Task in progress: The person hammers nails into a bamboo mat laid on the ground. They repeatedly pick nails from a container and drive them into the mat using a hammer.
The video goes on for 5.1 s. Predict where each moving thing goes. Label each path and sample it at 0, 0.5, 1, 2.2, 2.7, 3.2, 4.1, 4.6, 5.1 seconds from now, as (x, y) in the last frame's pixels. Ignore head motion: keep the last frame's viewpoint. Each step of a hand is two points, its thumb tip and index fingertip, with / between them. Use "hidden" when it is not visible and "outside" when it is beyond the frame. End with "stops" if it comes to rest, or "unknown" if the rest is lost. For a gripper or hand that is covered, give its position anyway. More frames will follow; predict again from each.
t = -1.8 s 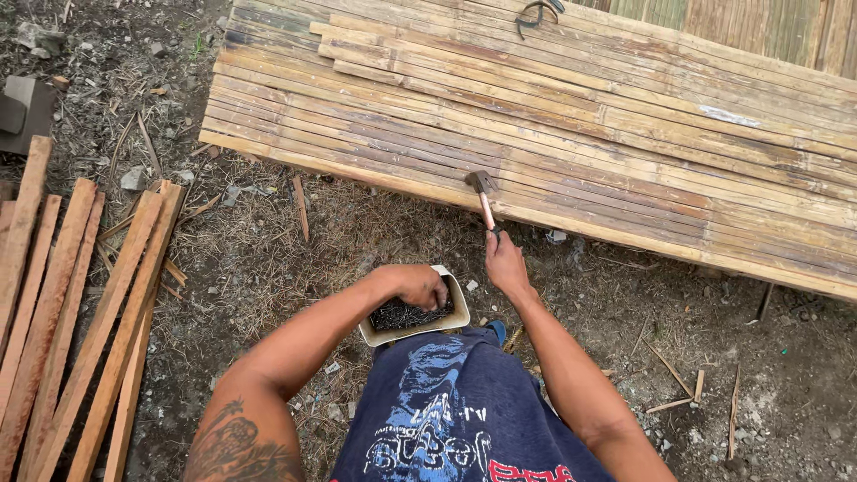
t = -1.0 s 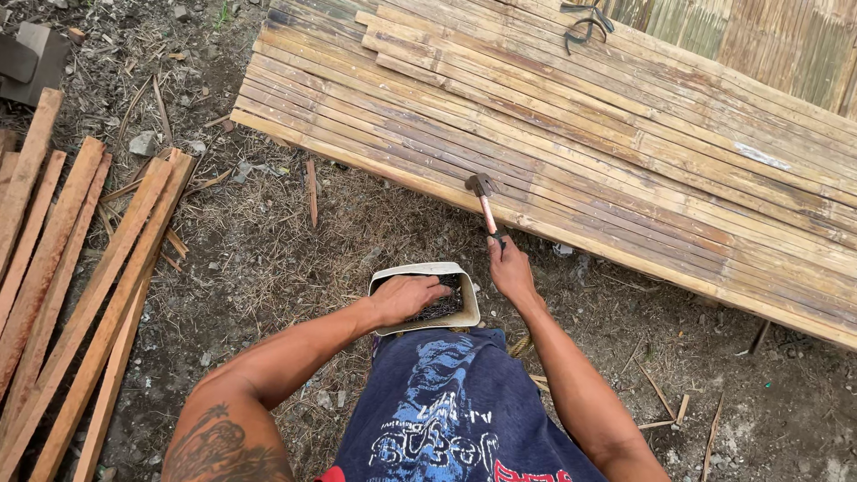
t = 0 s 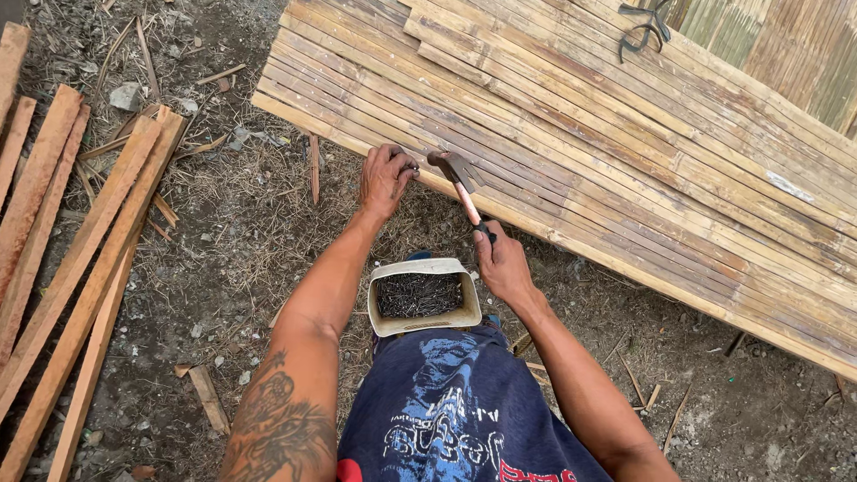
claw hammer with orange and black handle: (467, 204) (474, 194) (454, 187) (451, 167) (443, 160) (417, 183) (410, 199) (396, 172) (406, 171)
left hand: (415, 174)/(413, 165) (394, 165)/(394, 147) (388, 143)/(387, 134) (419, 295)/(417, 286) (373, 181)/(373, 170) (376, 151)/(373, 141) (347, 144)/(353, 148) (346, 145)/(354, 152) (343, 144)/(346, 152)
right hand: (479, 236)/(482, 239) (481, 227)/(479, 211) (461, 201)/(469, 193) (458, 189)/(466, 200) (448, 189)/(457, 189) (428, 217)/(433, 217) (411, 219)/(417, 212) (405, 204)/(415, 214) (408, 205)/(414, 208)

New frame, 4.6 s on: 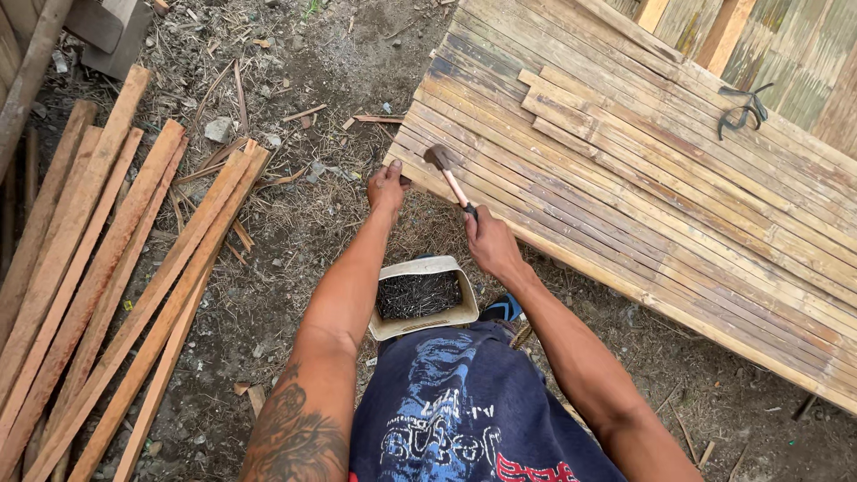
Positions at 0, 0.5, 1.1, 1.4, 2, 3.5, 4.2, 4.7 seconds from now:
claw hammer with orange and black handle: (455, 187) (465, 186) (485, 228) (547, 242) (754, 292) outside outside outside
left hand: (397, 163)/(404, 168) (393, 162)/(395, 168) (415, 325)/(422, 321) (464, 312)/(470, 305) (745, 259)/(749, 257) (855, 171)/(855, 167) outside outside
right hand: (466, 216)/(475, 224) (470, 218)/(474, 219) (488, 254)/(491, 263) (549, 270)/(549, 279) (742, 311)/(736, 322) outside outside outside

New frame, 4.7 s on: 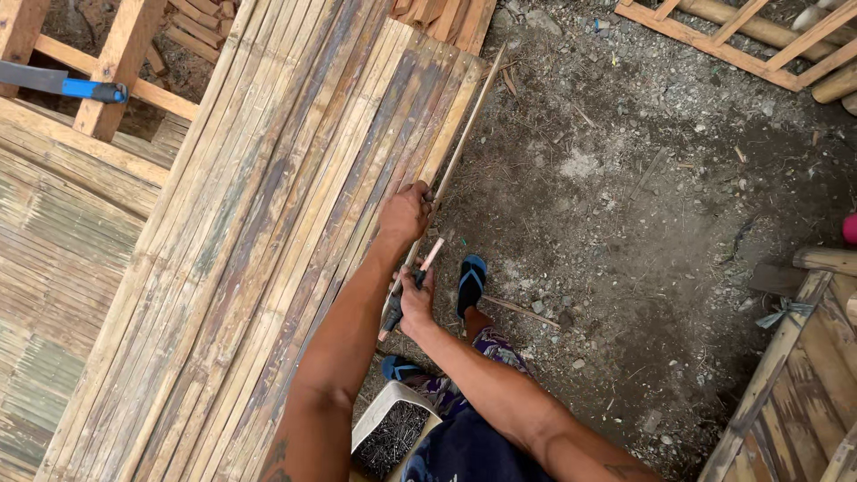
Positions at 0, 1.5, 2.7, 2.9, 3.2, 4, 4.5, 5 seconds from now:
claw hammer with orange and black handle: (423, 265) (470, 155) (524, 137) (524, 134) (530, 134) (511, 131) (513, 121) (570, 120)
long thin bamboo strip: (416, 245) (388, 278) (386, 278) (388, 278) (390, 278) (393, 270) (402, 264) (414, 279)
left hand: (425, 207)/(423, 196) (452, 147)/(451, 142) (478, 95)/(481, 95) (481, 93)/(484, 93) (479, 91)/(485, 91) (478, 93)/(490, 83) (487, 113)/(505, 60) (456, 142)/(458, 114)
right hand: (403, 272)/(412, 265) (456, 164)/(457, 165) (514, 150)/(512, 142) (516, 145)/(508, 144) (523, 142)/(514, 139) (507, 144)/(499, 142) (518, 139)/(510, 135) (547, 115)/(541, 111)

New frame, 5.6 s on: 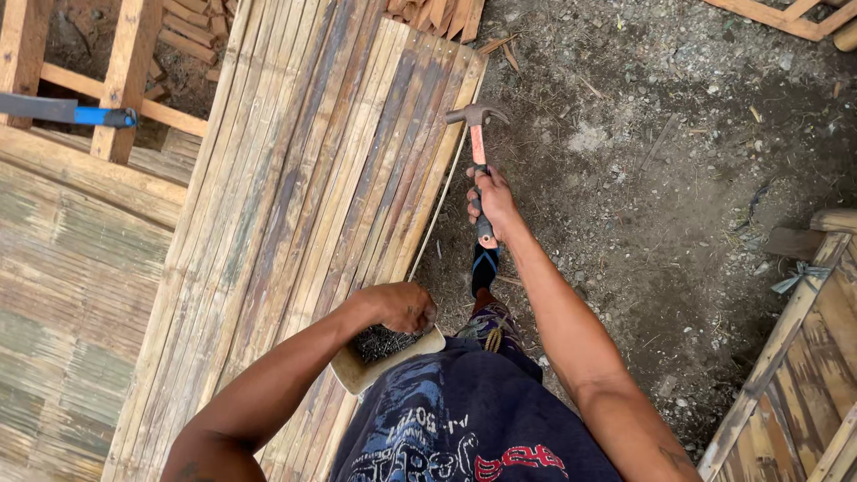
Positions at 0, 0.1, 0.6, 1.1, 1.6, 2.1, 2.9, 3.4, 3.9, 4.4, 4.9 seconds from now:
claw hammer with orange and black handle: (479, 157) (466, 176) (442, 217) (504, 204) (507, 201) (500, 177) (503, 192) (523, 197) (503, 181) (483, 212) (481, 248)
long thin bamboo strip: (414, 270) (414, 270) (414, 270) (412, 255) (402, 254) (405, 248) (413, 247) (419, 250) (414, 264) (379, 308) (379, 308)
left hand: (418, 325)/(421, 328) (415, 344)/(418, 344) (410, 343)/(407, 340) (450, 169)/(456, 161) (460, 134)/(473, 131) (463, 129)/(467, 132) (411, 228)/(437, 209) (412, 229)/(434, 207) (409, 228)/(438, 210) (399, 308)/(405, 307) (416, 352)/(413, 349)
right hand: (478, 176)/(469, 178) (466, 197)/(459, 196) (444, 239)/(435, 236) (499, 219)/(490, 216) (498, 212)/(489, 210) (501, 192)/(491, 194) (494, 205)/(486, 204) (497, 200)/(483, 200) (490, 190)/(478, 191) (479, 221)/(469, 229) (473, 255)/(470, 262)

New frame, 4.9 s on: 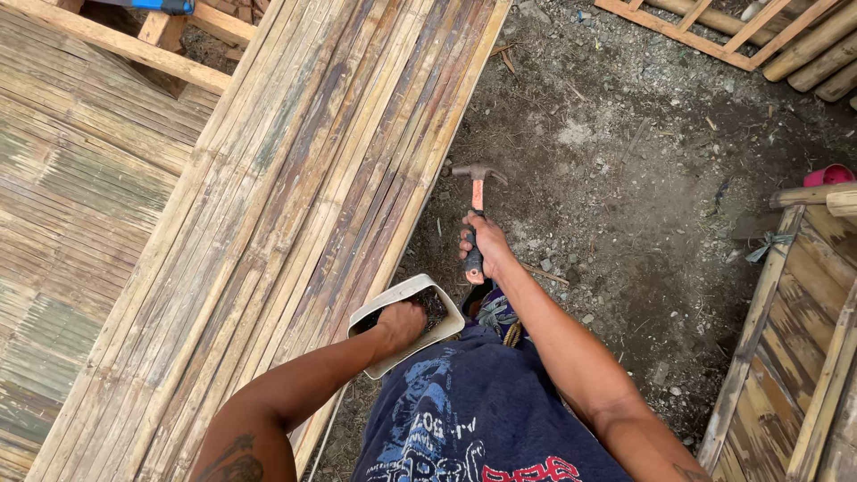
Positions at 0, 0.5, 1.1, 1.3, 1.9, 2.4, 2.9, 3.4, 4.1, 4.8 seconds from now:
claw hammer with orange and black handle: (477, 206) (478, 215) (466, 234) (466, 233) (470, 204) (472, 211) (480, 223) (463, 217) (469, 229) (452, 300)
long thin bamboo strip: (387, 288) (387, 288) (387, 288) (369, 300) (386, 287) (373, 296) (373, 309) (379, 316) (377, 325) (360, 344)
left hand: (414, 321)/(410, 321) (415, 318)/(416, 314) (403, 222)/(406, 214) (421, 180)/(419, 176) (440, 172)/(435, 176) (406, 242)/(417, 229) (398, 272)/(402, 265) (389, 277)/(402, 263) (392, 277)/(411, 264) (410, 414)/(418, 394)
right hand: (470, 212)/(467, 221) (468, 223)/(469, 230) (457, 242)/(455, 251) (463, 235)/(455, 246) (468, 216)/(459, 221) (466, 220)/(458, 223) (469, 231)/(459, 234) (468, 226)/(460, 229) (463, 236)/(453, 244) (442, 313)/(441, 318)

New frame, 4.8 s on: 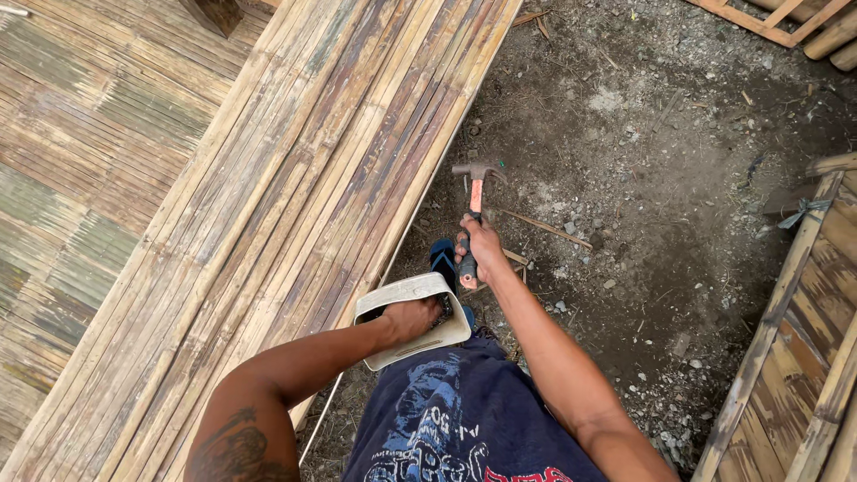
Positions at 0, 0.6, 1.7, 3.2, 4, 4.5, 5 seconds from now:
claw hammer with orange and black handle: (475, 208) (482, 227) (482, 207) (493, 223) (459, 225) (475, 261) (466, 279)
long thin bamboo strip: (383, 278) (383, 278) (406, 243) (407, 268) stops
left hand: (430, 316)/(438, 301) (428, 302)/(438, 287) (449, 171)/(446, 174) (413, 232)/(423, 224) (420, 314)/(416, 316) (396, 366)/(398, 362) (416, 261)/(419, 265)
right hand: (466, 218)/(464, 225) (470, 236)/(471, 242) (472, 214)/(465, 219) (484, 220)/(476, 222) (456, 226)/(447, 235) (469, 265)/(465, 275) (456, 284)/(452, 293)

